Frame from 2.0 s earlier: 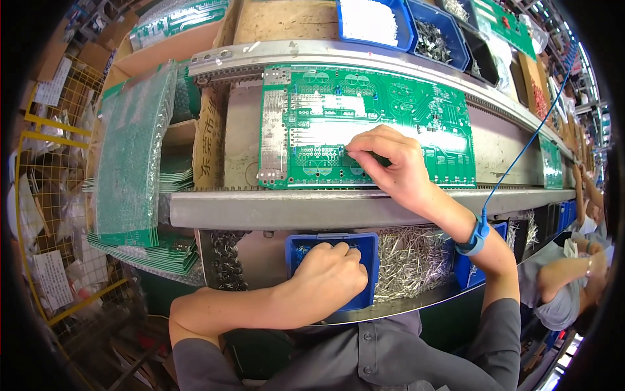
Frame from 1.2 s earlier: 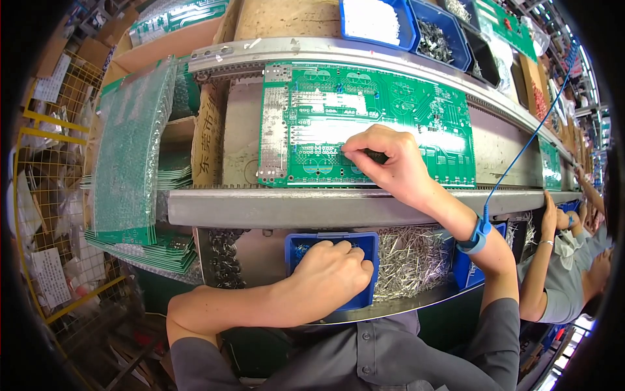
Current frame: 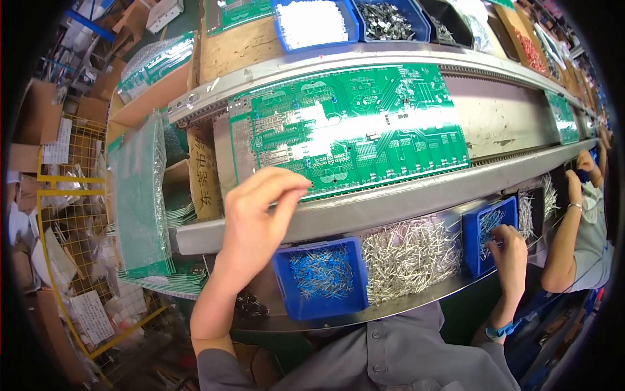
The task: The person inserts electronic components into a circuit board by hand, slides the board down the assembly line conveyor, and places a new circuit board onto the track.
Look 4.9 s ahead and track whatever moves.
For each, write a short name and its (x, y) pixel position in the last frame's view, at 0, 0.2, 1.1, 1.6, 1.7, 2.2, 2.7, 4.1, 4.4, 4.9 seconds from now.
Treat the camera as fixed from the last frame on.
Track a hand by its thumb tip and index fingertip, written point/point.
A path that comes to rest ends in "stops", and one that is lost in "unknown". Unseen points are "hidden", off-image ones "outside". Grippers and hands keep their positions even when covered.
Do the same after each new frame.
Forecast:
small blue capacitor: (311, 187) (304, 173) (306, 162) stops
small blue leaded component: hidden hidden hidden hidden hidden hidden hidden (380, 142) (358, 151) (354, 141)
left hand: (298, 193)/(303, 186) (294, 177)/(298, 169) (296, 165)/(300, 156) (293, 168)/(300, 158) (293, 168)/(300, 158) (293, 168)/(299, 158) (297, 168)/(304, 159) (329, 289)/(331, 281) (331, 290)/(333, 286) (338, 286)/(339, 282)
right hand: (492, 244)/(495, 236) (492, 241)/(495, 237) (502, 229)/(503, 229) (501, 227)/(501, 226) (501, 227)/(501, 226) (501, 227)/(501, 226) (505, 226)/(504, 218) (394, 145)/(386, 139) (369, 150)/(362, 145) (364, 144)/(356, 138)

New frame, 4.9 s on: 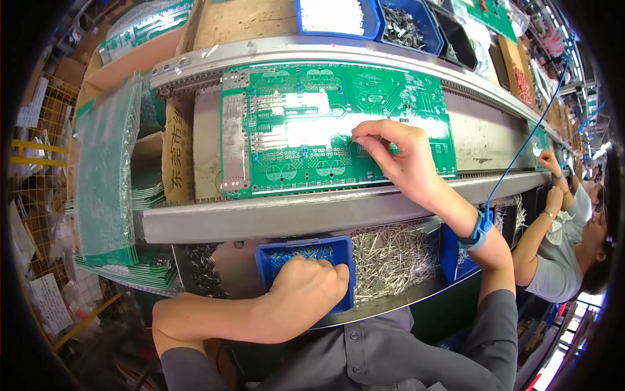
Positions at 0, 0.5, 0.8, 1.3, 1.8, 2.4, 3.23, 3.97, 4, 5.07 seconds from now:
small blue leaded component: (353, 137) (351, 140) (348, 142) (350, 147) (347, 146) (343, 148) (359, 254) (355, 140) stops
left hand: (319, 286)/(320, 282) (315, 287)/(317, 283) (313, 287)/(316, 280) (313, 289)/(318, 284) (316, 290)/(315, 288) (328, 280)/(326, 276) (355, 257)/(356, 217) (339, 242)/(339, 193) stops
right hand: (362, 141)/(356, 134) (360, 143)/(354, 137) (359, 145)/(354, 138) (362, 150)/(356, 145) (360, 149)/(354, 146) (353, 153)/(348, 147) (370, 257)/(359, 247) (367, 146)/(364, 138) (366, 146)/(363, 138) (363, 141)/(360, 136)

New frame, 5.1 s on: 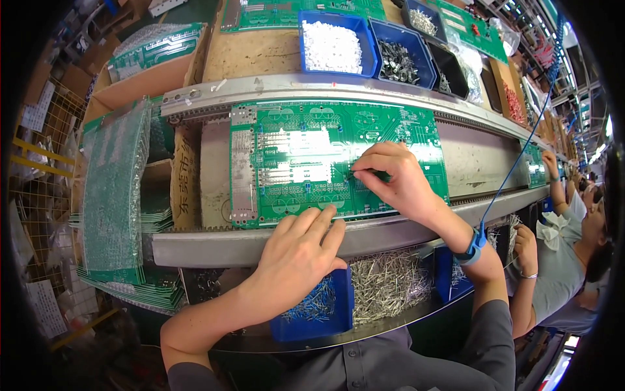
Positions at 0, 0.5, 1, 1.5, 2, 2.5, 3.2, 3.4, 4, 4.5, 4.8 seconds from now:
green circuit board: (341, 160) (341, 160) (341, 160) (341, 160) (351, 162) (368, 162) (365, 157) stops
small white connector: hidden hidden hidden hidden hidden hidden (341, 101) (334, 152) (324, 161) (328, 170) (326, 168)
small white connector: hidden hidden hidden hidden hidden hidden hidden (327, 145) (292, 135) (278, 140) (280, 142)
right hand: (361, 175)/(359, 170) (361, 177)/(358, 171) (360, 180)/(356, 175) (358, 183)/(351, 171) (367, 66)/(363, 57) (351, 55)/(339, 49) (345, 104)/(335, 92) (341, 153)/(329, 140) (333, 164)/(326, 156) (343, 174)/(334, 169) (339, 174)/(333, 168)

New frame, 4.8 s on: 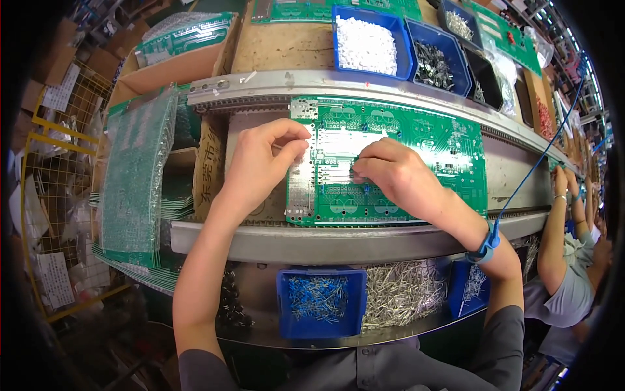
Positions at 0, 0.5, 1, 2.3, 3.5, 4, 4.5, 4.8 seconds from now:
small white connector: (353, 170) (351, 165) (360, 155) (315, 157) hidden hidden hidden hidden
small white connector: (309, 140) (306, 139) (312, 143) (308, 139) hidden hidden hidden (303, 128)
left hand: (301, 143)/(304, 141) (298, 141)/(302, 139) (305, 146)/(307, 140) (300, 146)/(304, 131) (301, 146)/(304, 134) (300, 146)/(303, 133) (299, 145)/(303, 133) (298, 138)/(301, 124)
right hand: (365, 177)/(360, 171) (367, 171)/(355, 165) (367, 160)/(362, 152) (325, 161)/(319, 154) (375, 50)/(362, 41) (377, 47)/(372, 43) stops

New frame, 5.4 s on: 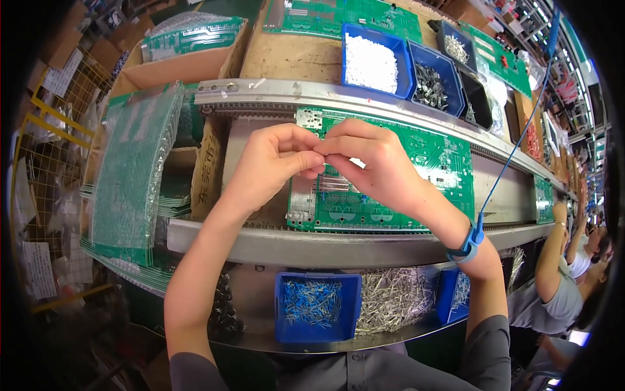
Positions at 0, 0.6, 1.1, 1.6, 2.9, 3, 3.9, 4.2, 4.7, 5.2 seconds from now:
small white connector: (309, 142) (312, 148) (314, 159) hidden hidden hidden hidden hidden hidden hidden
small white connector: (323, 156) (337, 162) (333, 165) (341, 167) (346, 164) (343, 165) (318, 168) hidden hidden hidden
left hand: (318, 154)/(320, 145) (308, 146)/(311, 144) (309, 162)/(311, 154) (308, 173)/(310, 169) stops
right hand: (329, 161)/(318, 149) (346, 164)/(336, 156) (342, 171)/(334, 161) (347, 171)/(343, 165) (352, 168)/(349, 162) (351, 169)/(347, 163) (329, 171)/(324, 164) (348, 150)/(346, 140) (430, 86)/(426, 78) (436, 72)/(434, 67)

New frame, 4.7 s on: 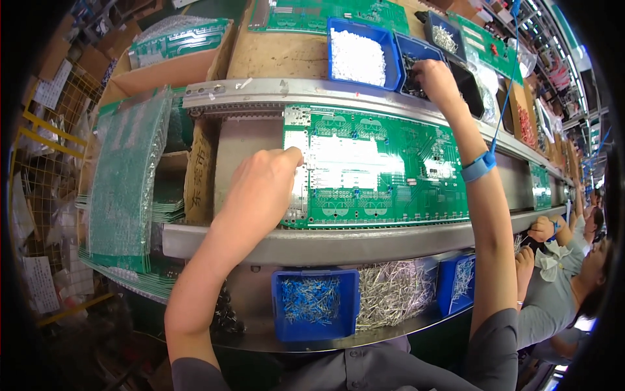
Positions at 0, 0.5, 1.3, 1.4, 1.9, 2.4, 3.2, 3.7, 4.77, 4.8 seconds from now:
small black transistor: hidden hidden (328, 148) (333, 146) (348, 135) (340, 147) (319, 154) (316, 160) stops
small black transistor: hidden hidden (331, 166) (329, 168) (317, 149) (301, 133) (298, 140) (297, 147) (300, 155) (299, 155)
left hand: (290, 167)/(291, 164) (287, 168)/(289, 165) (328, 172)/(312, 152) (327, 175)/(312, 154) (311, 154)/(316, 143) (297, 137)/(300, 132) (292, 145)/(293, 139) (292, 150)/(292, 144) (290, 158)/(291, 152) (290, 158)/(291, 152)
right hand: (418, 76)/(413, 69) (424, 62)/(421, 57) (337, 150)/(314, 134) (339, 154)/(315, 139) (358, 139)/(346, 132) (344, 151)/(338, 143) (327, 154)/(320, 149) (328, 162)/(320, 158) (325, 172)/(319, 161) (325, 172)/(319, 161)

